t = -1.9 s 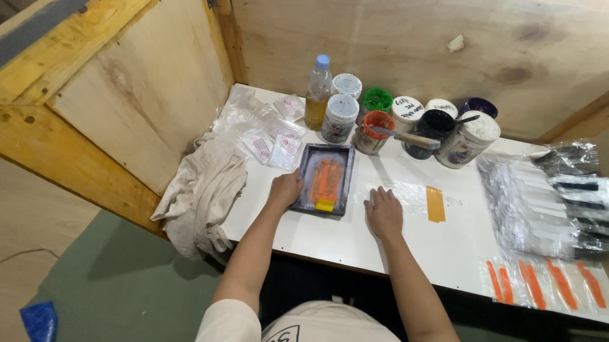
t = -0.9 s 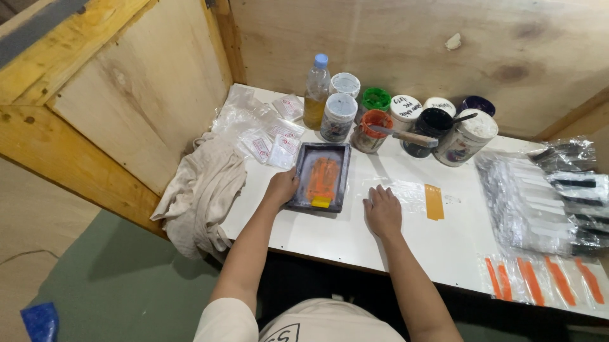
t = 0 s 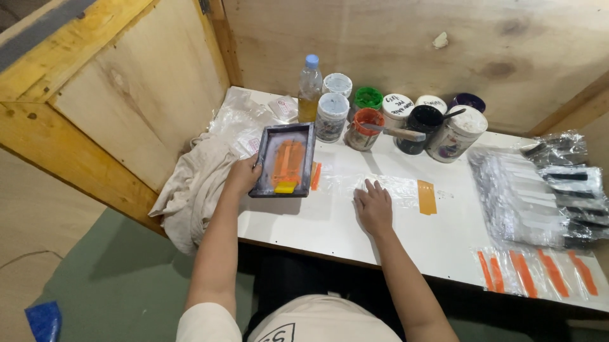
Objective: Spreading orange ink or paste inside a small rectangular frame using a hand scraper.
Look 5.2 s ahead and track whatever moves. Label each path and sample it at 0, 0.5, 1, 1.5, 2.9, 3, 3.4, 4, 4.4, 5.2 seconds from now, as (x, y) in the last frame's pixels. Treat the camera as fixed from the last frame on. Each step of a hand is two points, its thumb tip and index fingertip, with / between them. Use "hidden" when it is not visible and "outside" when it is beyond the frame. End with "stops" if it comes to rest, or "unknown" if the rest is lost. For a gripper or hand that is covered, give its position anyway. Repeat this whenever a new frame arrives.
small dark rectangular screen-printing frame: (285, 161) (325, 182) (356, 187) (349, 182) stops
left hand: (260, 166)/(258, 155) (301, 183)/(299, 170) (334, 197)/(330, 193) (332, 215)/(328, 190) (326, 210)/(326, 193) (326, 210)/(326, 193) (326, 211)/(324, 193) (326, 212)/(325, 195) (323, 214)/(327, 202) (325, 214)/(328, 204)
right hand: (356, 199)/(356, 191) (368, 198)/(363, 192) (378, 207)/(383, 196) (372, 200)/(376, 190) stops

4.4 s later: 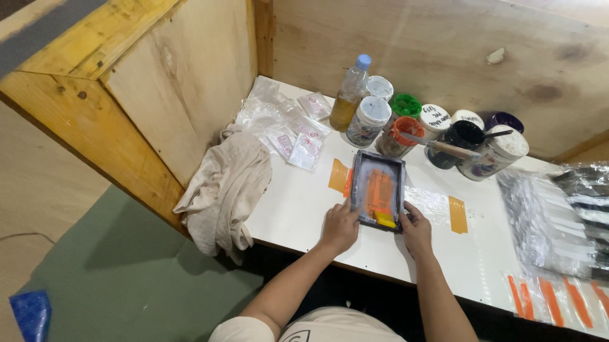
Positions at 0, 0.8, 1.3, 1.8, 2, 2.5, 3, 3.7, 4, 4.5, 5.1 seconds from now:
yellow hand scraper: (385, 219) (385, 219) (385, 219) (385, 219) (386, 217) (388, 201) (385, 207) (391, 183) (387, 176) (382, 172) (379, 175)
left hand: (356, 223)/(359, 210) (356, 222)/(359, 211) (361, 222)/(362, 208) (377, 241)/(375, 225) (376, 241)/(373, 224) (376, 245)/(370, 223) (375, 240)/(369, 225) (349, 187)/(356, 175) (341, 193)/(356, 161) (339, 191)/(357, 159) (348, 172)/(354, 151)
right hand: (400, 214)/(404, 203) (399, 213)/(404, 204) (397, 217)/(407, 202) (383, 229)/(383, 218) (384, 222)/(382, 214) (386, 202)/(381, 196) (382, 208)/(378, 202) (387, 186)/(388, 178) (383, 179)/(382, 173) (381, 175)/(380, 174) (374, 185)/(375, 184)

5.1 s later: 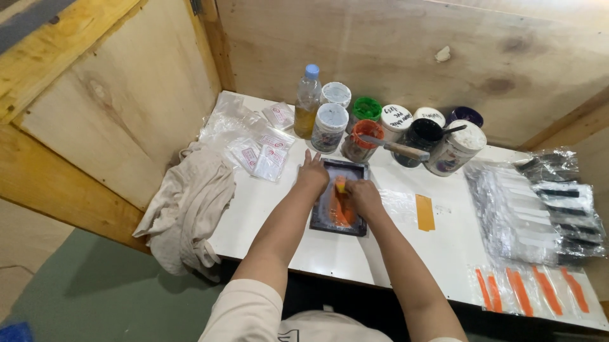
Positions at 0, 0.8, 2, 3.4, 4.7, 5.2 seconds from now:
yellow hand scraper: (342, 186) (346, 217) (350, 198) (346, 192) (344, 203) (345, 182)
left hand: (316, 185)/(321, 163) (314, 191)/(322, 163) (320, 182)/(324, 163) (303, 195)/(325, 170) stops
right hand: (347, 193)/(348, 192) (352, 221)/(352, 220) (353, 202)/(353, 201) (351, 198)/(352, 198) (351, 207)/(349, 206) (351, 186)/(352, 186)

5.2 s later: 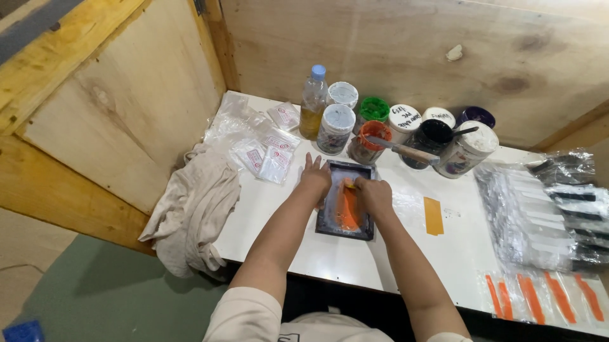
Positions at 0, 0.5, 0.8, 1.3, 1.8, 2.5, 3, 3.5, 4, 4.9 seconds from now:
yellow hand scraper: (350, 184) (348, 221) (353, 195) (348, 183) (347, 206) (355, 182) (347, 181) (347, 201) (349, 207) (347, 183)
left hand: (309, 200)/(330, 172) (309, 198)/(330, 171) (308, 199)/(329, 172) (309, 199)/(330, 171) (308, 197)/(330, 171) (309, 198)/(330, 172) (309, 197)/(330, 171) (309, 199)/(330, 172) (310, 200)/(330, 173) (323, 187)/(329, 166)
right hand: (356, 188)/(357, 189) (356, 226)/(354, 223) (360, 197)/(359, 194) (355, 190)/(355, 187) (356, 211)/(353, 209) (360, 183)/(359, 179) (355, 187)/(354, 184) (353, 210)/(350, 206) (356, 207)/(355, 205) (350, 189)/(351, 184)

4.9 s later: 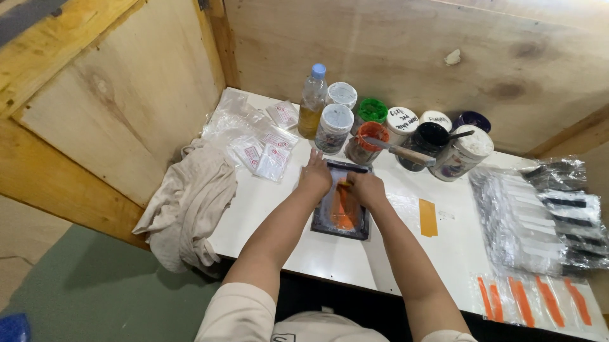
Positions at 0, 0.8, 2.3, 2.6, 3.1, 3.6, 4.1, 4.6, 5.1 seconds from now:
yellow hand scraper: (344, 182) (341, 217) (346, 185) (345, 185) (344, 187) (343, 216) (349, 179) (346, 184) (344, 210)
left hand: (321, 186)/(328, 165) (322, 181)/(325, 166) (318, 217)/(327, 178) (310, 214)/(321, 181) (311, 201)/(324, 183) stops
right hand: (347, 189)/(349, 184) (349, 223)/(347, 219) (354, 185)/(350, 181) (354, 187)/(349, 183) (348, 195)/(345, 191) (352, 223)/(347, 220) (357, 182)/(353, 177) (355, 185)/(350, 183) (351, 216)/(349, 212)

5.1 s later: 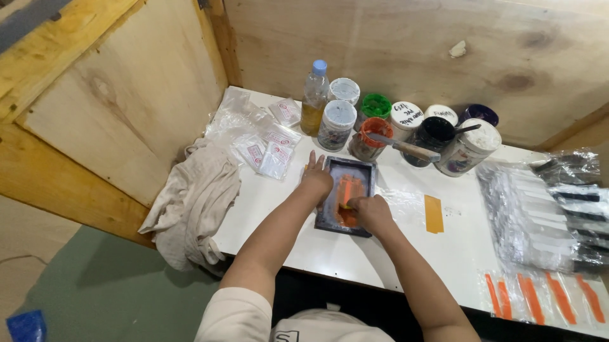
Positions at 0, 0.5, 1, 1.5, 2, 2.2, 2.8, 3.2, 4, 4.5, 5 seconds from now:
yellow hand scraper: (346, 206) (354, 187) (352, 179) (350, 175) (348, 176) (345, 184) (350, 180) (354, 171) (345, 190) (347, 212) (351, 214)
right hand: (353, 213)/(351, 209) (361, 188)/(357, 179) (361, 177)/(353, 172) (357, 174)/(352, 167) (354, 175)/(348, 167) (349, 181)/(345, 174) (356, 177)/(353, 171) (361, 167)/(358, 162) (346, 189)/(343, 183) (357, 216)/(353, 211) (358, 216)/(357, 214)

